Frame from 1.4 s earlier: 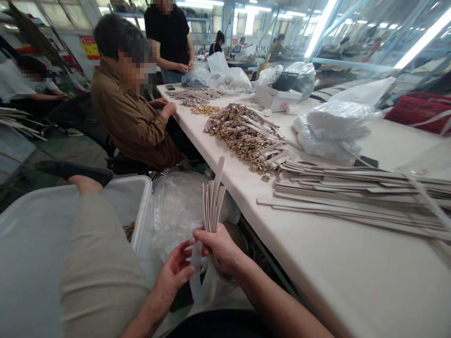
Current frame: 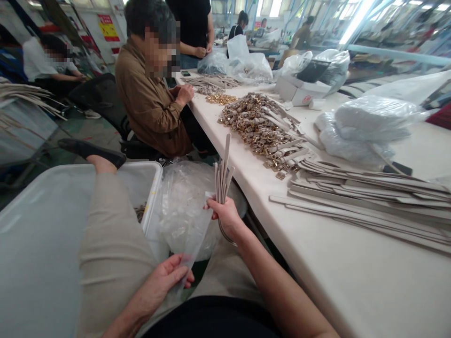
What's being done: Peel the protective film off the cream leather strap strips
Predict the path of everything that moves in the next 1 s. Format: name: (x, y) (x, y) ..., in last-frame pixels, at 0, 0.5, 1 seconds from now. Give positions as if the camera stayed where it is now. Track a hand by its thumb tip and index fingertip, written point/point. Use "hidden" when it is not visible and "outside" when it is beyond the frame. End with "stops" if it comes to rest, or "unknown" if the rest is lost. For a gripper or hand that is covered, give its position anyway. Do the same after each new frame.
bundle of cream leather straps: (221, 191) (217, 201) (224, 239)
clear plastic film sleeve: (195, 240) (204, 219) (180, 232)
right hand: (207, 201)/(209, 203) (205, 206)/(205, 218) (212, 247)/(211, 269)

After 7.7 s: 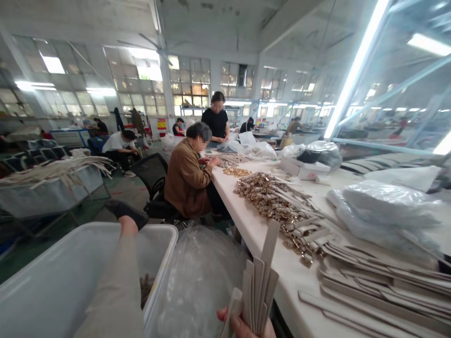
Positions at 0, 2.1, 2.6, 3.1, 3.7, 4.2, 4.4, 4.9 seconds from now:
bundle of cream leather straps: (256, 300) hidden hidden outside outside outside outside (235, 336)
single cream leather strap: (232, 315) outside hidden hidden hidden hidden hidden hidden
clear plastic film sleeve: hidden hidden hidden hidden hidden (202, 329) outside outside
left hand: (180, 286)/(192, 295) outside outside (157, 300)/(155, 311) outside (208, 326)/outside outside outside

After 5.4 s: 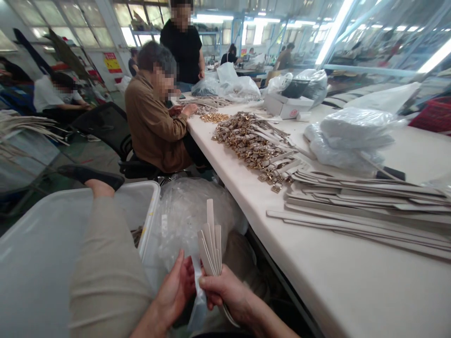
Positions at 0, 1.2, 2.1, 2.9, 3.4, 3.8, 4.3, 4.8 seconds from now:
bundle of cream leather straps: (213, 258) (207, 232) (200, 230) (204, 220) (204, 213) (200, 208) (202, 204) (210, 235)
clear plastic film sleeve: (199, 289) (190, 252) (193, 273) (191, 284) (203, 283) (203, 275) (201, 267) (172, 248)
right hand: (201, 287)/(202, 284) (186, 251)/(192, 246) (187, 249)/(192, 249) (191, 239)/(196, 239) (192, 230)/(197, 231) (190, 224)/(195, 226) (191, 221)/(196, 222) (204, 242)/(202, 258)

